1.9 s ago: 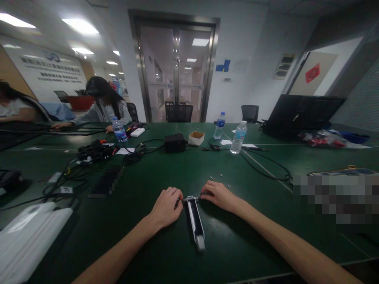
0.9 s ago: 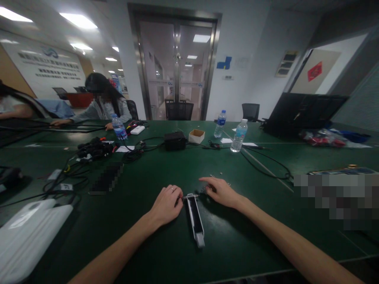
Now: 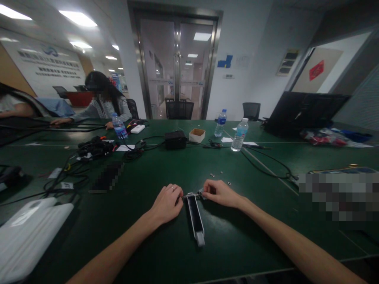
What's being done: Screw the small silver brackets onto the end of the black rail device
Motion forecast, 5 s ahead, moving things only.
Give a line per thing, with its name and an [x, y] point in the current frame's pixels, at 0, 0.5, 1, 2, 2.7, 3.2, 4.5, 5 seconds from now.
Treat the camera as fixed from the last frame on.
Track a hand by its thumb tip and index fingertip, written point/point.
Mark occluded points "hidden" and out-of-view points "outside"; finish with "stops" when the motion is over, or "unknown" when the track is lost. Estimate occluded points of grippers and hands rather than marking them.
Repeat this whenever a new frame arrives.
tiny silver nut: [229, 183] [229, 183] [229, 183] hidden hidden hidden [200, 194] [201, 194]
right hand: [203, 195]/[205, 195] [204, 197]/[206, 196] [202, 200]/[203, 198] [218, 180]/[221, 179] [210, 187]/[206, 190] [206, 195]/[202, 195] [203, 197]/[201, 195] [203, 198]/[201, 193]

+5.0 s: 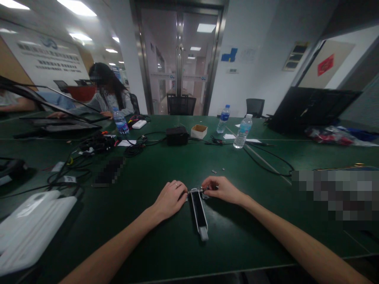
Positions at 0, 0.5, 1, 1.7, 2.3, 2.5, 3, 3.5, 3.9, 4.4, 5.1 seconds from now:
left hand: [187, 194]/[188, 194] [186, 194]/[188, 194] [187, 194]/[188, 194] [187, 194]/[188, 194] [187, 194]/[188, 194] [187, 194]/[188, 194] [187, 194]/[188, 193] [187, 193]/[188, 192] [187, 193]/[188, 191] [191, 196]/[191, 191] [195, 199]/[194, 197]
right hand: [205, 194]/[203, 189] [205, 192]/[203, 189] [204, 191]/[203, 193] [205, 189]/[201, 189] [204, 190]/[203, 191] [204, 191]/[202, 191] [210, 180]/[207, 177] [216, 178]/[213, 176] [216, 179]/[214, 176] [206, 182]/[206, 185] [196, 194]/[195, 197]

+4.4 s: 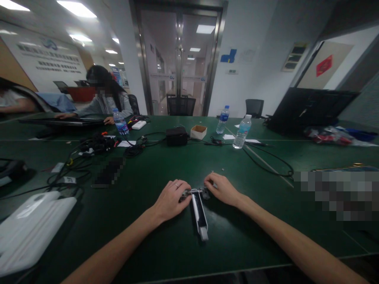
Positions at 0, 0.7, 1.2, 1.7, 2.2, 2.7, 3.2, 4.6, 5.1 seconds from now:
tiny silver nut: [223, 169] [223, 169] [223, 169] [223, 169] [223, 169] [223, 169] hidden [203, 190] [202, 190]
right hand: [206, 182]/[205, 186] [195, 194]/[195, 197] [195, 195]/[195, 197] [198, 194]/[195, 194] [205, 190]/[203, 191] [205, 192]/[203, 193] [212, 177]/[211, 175] [204, 194]/[204, 193] [204, 193]/[203, 193]

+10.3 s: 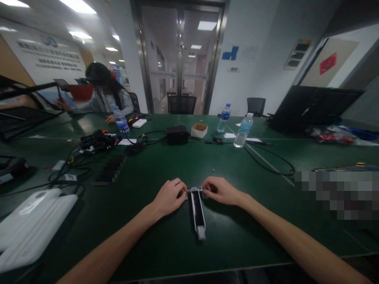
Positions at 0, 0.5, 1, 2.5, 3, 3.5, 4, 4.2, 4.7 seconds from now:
right hand: [205, 192]/[204, 191] [213, 176]/[210, 168] [213, 176]/[212, 176] [204, 192]/[205, 192] stops

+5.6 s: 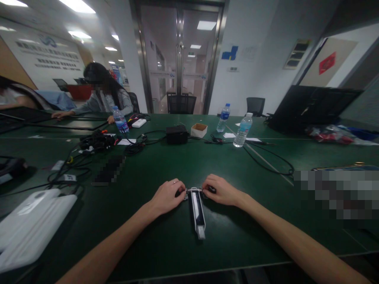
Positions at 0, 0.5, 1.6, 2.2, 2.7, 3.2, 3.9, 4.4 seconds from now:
black rail device with white edges: [198, 213] [198, 213] [198, 213] [198, 214] [201, 218] [229, 168] [237, 156] [237, 156]
small silver bracket: [186, 196] [186, 196] [186, 197] [186, 196] [187, 197] [223, 166] hidden hidden
right hand: [205, 191]/[204, 193] [205, 191]/[204, 193] [204, 192]/[204, 193] [200, 200]/[193, 192] [195, 210]/[193, 206] [233, 168]/[225, 160] [238, 154]/[237, 152] [239, 155]/[237, 151]

